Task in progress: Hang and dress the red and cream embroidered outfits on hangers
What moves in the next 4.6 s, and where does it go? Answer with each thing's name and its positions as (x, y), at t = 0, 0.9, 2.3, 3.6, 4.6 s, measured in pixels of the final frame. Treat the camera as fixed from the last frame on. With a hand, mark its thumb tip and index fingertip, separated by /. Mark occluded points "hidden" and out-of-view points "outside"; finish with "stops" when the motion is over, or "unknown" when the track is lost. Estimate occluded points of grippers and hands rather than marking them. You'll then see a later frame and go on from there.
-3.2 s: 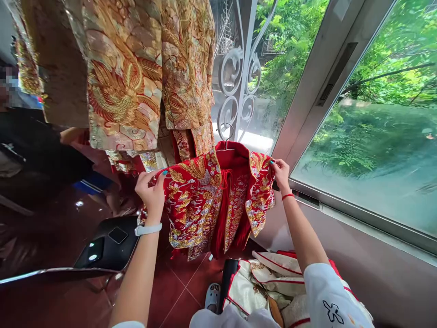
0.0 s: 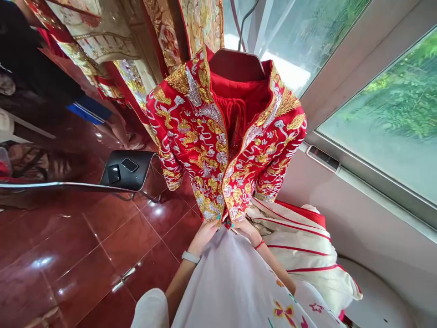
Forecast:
left hand: (220, 218)/(219, 209) (224, 219)/(222, 211) (219, 216)/(220, 212) (219, 215)/(218, 210) (220, 205)/(222, 204)
right hand: (229, 226)/(228, 215) (228, 218)/(229, 207) (225, 214)/(226, 209) (219, 217)/(225, 221) (222, 203)/(227, 208)

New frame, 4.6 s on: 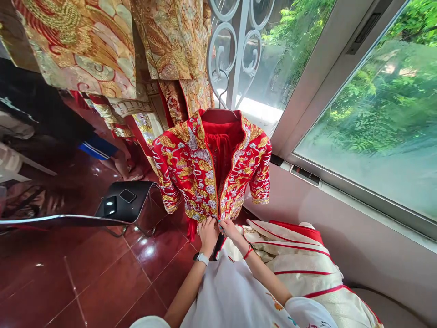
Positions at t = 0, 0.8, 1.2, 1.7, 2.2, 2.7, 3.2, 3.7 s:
left hand: (215, 227)/(218, 226) (217, 202)/(219, 201) (215, 197)/(217, 198) (217, 198)/(219, 200) (157, 137)/(159, 145) (150, 146)/(154, 146) (173, 179)/(151, 171) unknown
right hand: (217, 224)/(221, 229) (213, 195)/(219, 201) (217, 154)/(220, 156) (217, 134)/(219, 143) (262, 139)/(260, 135) (263, 133)/(259, 131) (258, 156)/(260, 149) (251, 185)/(250, 186)

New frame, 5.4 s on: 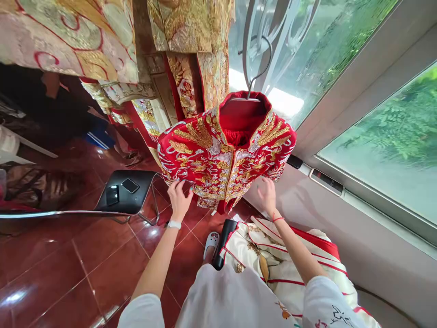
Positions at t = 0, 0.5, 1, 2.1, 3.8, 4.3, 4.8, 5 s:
wooden hanger with black arms: (264, 267) (264, 267) (264, 267) (264, 267) hidden (261, 267) (265, 263) (255, 256)
left hand: (192, 188)/(185, 178) (195, 181)/(193, 174) (192, 185)/(188, 183) (191, 153)/(167, 123) (213, 206)/(223, 195) (214, 257)/(216, 242) (217, 261)/(215, 236) (219, 249)/(225, 237)

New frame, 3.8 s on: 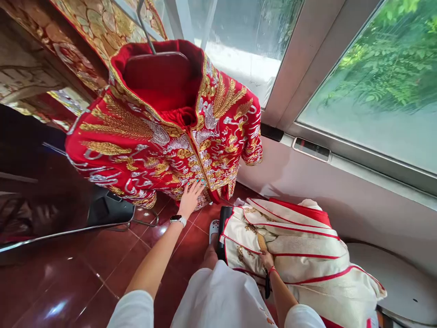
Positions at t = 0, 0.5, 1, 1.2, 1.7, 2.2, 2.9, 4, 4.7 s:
wooden hanger with black arms: hidden (258, 245) (257, 245) (243, 244) (221, 232) (178, 106) (142, 68) (126, 82) (149, 70)
left hand: (196, 200)/(206, 186) (209, 247)/(210, 232) (210, 252)/(206, 227) (206, 242)/(211, 228) (174, 242)/(183, 235) (125, 138)/(135, 147) (113, 113)/(122, 132) (86, 102)/(99, 113) (108, 109)/(117, 117)

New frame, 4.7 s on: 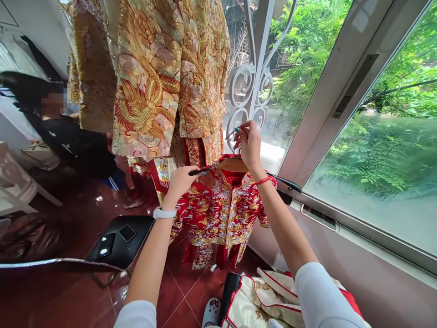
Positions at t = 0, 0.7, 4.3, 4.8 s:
cream skirt with red trim: (273, 301) (273, 301) outside outside
left hand: (203, 173)/(202, 176) (198, 180)/(197, 181) (249, 309)/(259, 296) (255, 318)/(272, 321)
right hand: (240, 125)/(235, 123) (233, 137)/(231, 135) unknown

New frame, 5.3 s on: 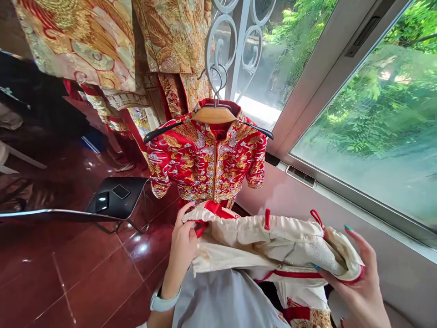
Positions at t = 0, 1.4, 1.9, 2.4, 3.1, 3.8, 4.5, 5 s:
wooden hanger with black arms: (214, 115) (214, 115) (214, 115) (213, 117) (213, 116) (218, 118) (223, 119) (217, 119)
cream skirt with red trim: (266, 246) (241, 260) (207, 214) (198, 191) (200, 179) (208, 189) (209, 194) (216, 187)
left hand: (191, 229)/(203, 228) (203, 268)/(212, 262) unknown
right hand: (320, 261)/(338, 234) (264, 252)/(254, 258) (245, 161)/(256, 134) (238, 145)/(250, 129) (248, 143)/(256, 124) (251, 144)/(255, 123) (262, 192)/(258, 188) (286, 140)/(276, 131)

